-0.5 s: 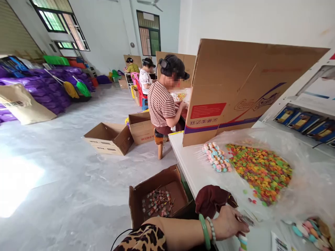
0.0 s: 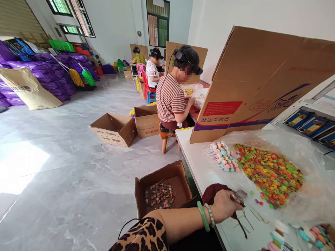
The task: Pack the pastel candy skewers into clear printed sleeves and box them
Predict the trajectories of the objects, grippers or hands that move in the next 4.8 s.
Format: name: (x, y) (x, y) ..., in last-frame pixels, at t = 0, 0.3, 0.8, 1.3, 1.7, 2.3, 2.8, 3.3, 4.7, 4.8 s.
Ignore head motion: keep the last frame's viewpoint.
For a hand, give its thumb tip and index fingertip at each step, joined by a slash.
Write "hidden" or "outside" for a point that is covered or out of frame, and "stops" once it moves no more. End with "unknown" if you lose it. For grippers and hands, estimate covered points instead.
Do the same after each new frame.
pastel candy skewer with green candy: hidden hidden (242, 220) (248, 210) (275, 224) (274, 239) (270, 236) (261, 232) (255, 222) (255, 223)
clear printed sleeve: (240, 197) (248, 230) (240, 242) (237, 197) (241, 203) (241, 197) (244, 197) (255, 203) (253, 195) (252, 195)
left hand: (246, 211)/(243, 207) outside/(248, 237) outside/(248, 239) (252, 221)/(247, 219) (243, 210)/(243, 211) (238, 197)/(243, 202) (248, 200)/(247, 204) (261, 214)/(256, 211) (258, 210)/(255, 207) (257, 210)/(254, 207)

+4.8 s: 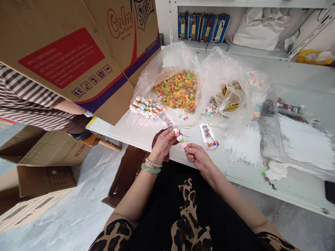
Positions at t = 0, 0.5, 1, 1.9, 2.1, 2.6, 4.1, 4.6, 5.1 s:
clear printed sleeve: (169, 123) (169, 124) (166, 129) (167, 130) (168, 131) (171, 132) (170, 134) (176, 133) (173, 133)
left hand: (175, 131)/(175, 130) (176, 133)/(177, 132) (174, 131)/(175, 134) (176, 132)/(176, 136) (180, 134)/(179, 137) (175, 130)/(177, 131) (172, 132)/(172, 135) (183, 135)/(181, 135) (177, 133)/(177, 136)
right hand: (185, 150)/(187, 149) (184, 150)/(187, 151) (191, 146)/(186, 146) (192, 148)/(188, 149) (189, 146)/(186, 148) (187, 147)/(187, 150) (190, 147)/(186, 147) (184, 143)/(185, 147) (189, 146)/(188, 149)

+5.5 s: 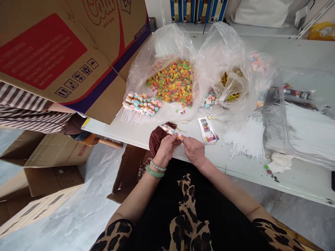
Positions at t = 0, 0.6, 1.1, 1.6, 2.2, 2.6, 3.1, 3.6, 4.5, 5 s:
pastel candy skewer with green candy: (174, 133) (171, 134) (167, 131) (163, 139) (170, 135) (157, 133) (173, 129) (173, 131) (172, 128) (171, 158)
clear printed sleeve: (170, 130) (170, 133) (167, 130) (162, 138) (171, 134) (158, 132) (174, 128) (174, 130) (173, 125) (171, 158)
gold twist tie: hidden hidden hidden hidden (179, 129) (176, 127) (170, 137) (170, 139) (168, 137) (172, 157)
left hand: (179, 133)/(178, 135) (183, 140)/(180, 137) (176, 135)/(177, 141) (169, 147)/(169, 153) (166, 149)/(165, 149) (158, 139)/(157, 144) (173, 137)/(170, 143) (171, 137)/(169, 142) (166, 142)/(166, 136) (169, 163)/(169, 166)
right hand: (185, 141)/(183, 144) (185, 143)/(183, 132) (176, 146)/(175, 144) (171, 153)/(174, 157) (166, 140)/(167, 140) (180, 127)/(178, 130) (172, 137)/(169, 138) (172, 140)/(173, 139) (170, 137)/(168, 143) (170, 157)/(173, 161)

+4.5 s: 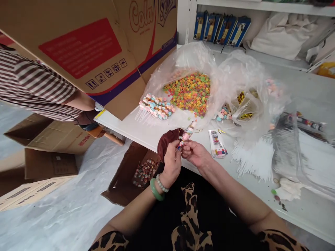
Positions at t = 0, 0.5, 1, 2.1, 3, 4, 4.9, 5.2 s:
pastel candy skewer with green candy: (186, 135) (181, 165) (134, 166) hidden hidden hidden hidden hidden
clear printed sleeve: (188, 132) (181, 165) (135, 165) hidden hidden hidden hidden hidden
pink and orange candy skewer: hidden hidden hidden hidden (163, 114) (181, 140) (184, 126) (182, 125)
clear printed sleeve: hidden hidden (217, 142) (215, 140) (143, 137) (162, 134) (175, 136) (178, 135)
gold twist tie: (182, 144) (182, 164) hidden hidden hidden hidden hidden hidden
left hand: (179, 148)/(179, 142) (180, 170)/(177, 173) (137, 168)/(136, 170) (215, 145)/(213, 146) (143, 133)/(142, 135) (160, 129)/(159, 130) (180, 133)/(177, 137) (184, 136)/(183, 139)
right hand: (183, 143)/(180, 149) (180, 164)/(181, 168) (185, 152)/(182, 153) (215, 142)/(215, 146) (157, 119)/(158, 120) (195, 150)/(193, 154) (189, 138)/(189, 140) (187, 138)/(189, 140)

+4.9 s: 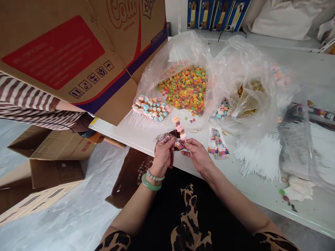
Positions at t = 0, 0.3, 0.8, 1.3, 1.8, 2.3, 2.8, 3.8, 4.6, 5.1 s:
pink and orange candy skewer: (180, 129) (178, 128) (181, 128) (187, 139) (183, 143) (183, 143) (181, 145) (182, 147) stops
clear printed sleeve: (170, 141) (174, 139) (176, 139) (168, 136) (168, 135) (166, 135) (167, 136) (163, 134) (166, 141) (162, 140)
left hand: (175, 138)/(173, 141) (180, 140)/(180, 143) (182, 139)/(181, 144) (166, 130)/(169, 137) (166, 131)/(167, 138) (168, 134)/(169, 138) (169, 134)/(171, 137) (169, 136)/(172, 139) (164, 134)/(170, 139) (169, 139)/(171, 136)
right hand: (185, 143)/(186, 145) (184, 142)/(186, 144) (185, 142)/(187, 143) (196, 152)/(195, 155) (195, 156)/(192, 159) (193, 155)/(194, 159) (193, 157)/(192, 161) (191, 157)/(192, 160) stops

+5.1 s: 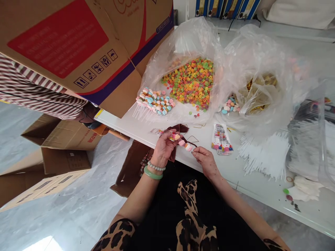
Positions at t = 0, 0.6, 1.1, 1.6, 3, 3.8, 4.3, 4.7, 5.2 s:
pink and orange candy skewer: (183, 143) (183, 143) (184, 144) (186, 143) (185, 142) (185, 139) (186, 138) (185, 138) (206, 131)
clear printed sleeve: (166, 134) (165, 133) (169, 132) (170, 132) (173, 133) (173, 128) (173, 130) (172, 127) (181, 133)
left hand: (173, 133)/(175, 130) (170, 129)/(176, 132) (178, 133)/(182, 134) (181, 136)/(183, 136) (178, 131)/(183, 137) (180, 134)/(179, 138) (181, 136)/(182, 136) (175, 129)/(175, 128) (185, 132)/(183, 131)
right hand: (193, 153)/(194, 156) (195, 155)/(193, 159) (192, 153)/(193, 156) (198, 153)/(195, 156) (194, 152)/(191, 154) (195, 148)/(194, 150) (197, 147)/(193, 148) (197, 148)/(193, 149) (203, 147)/(204, 146)

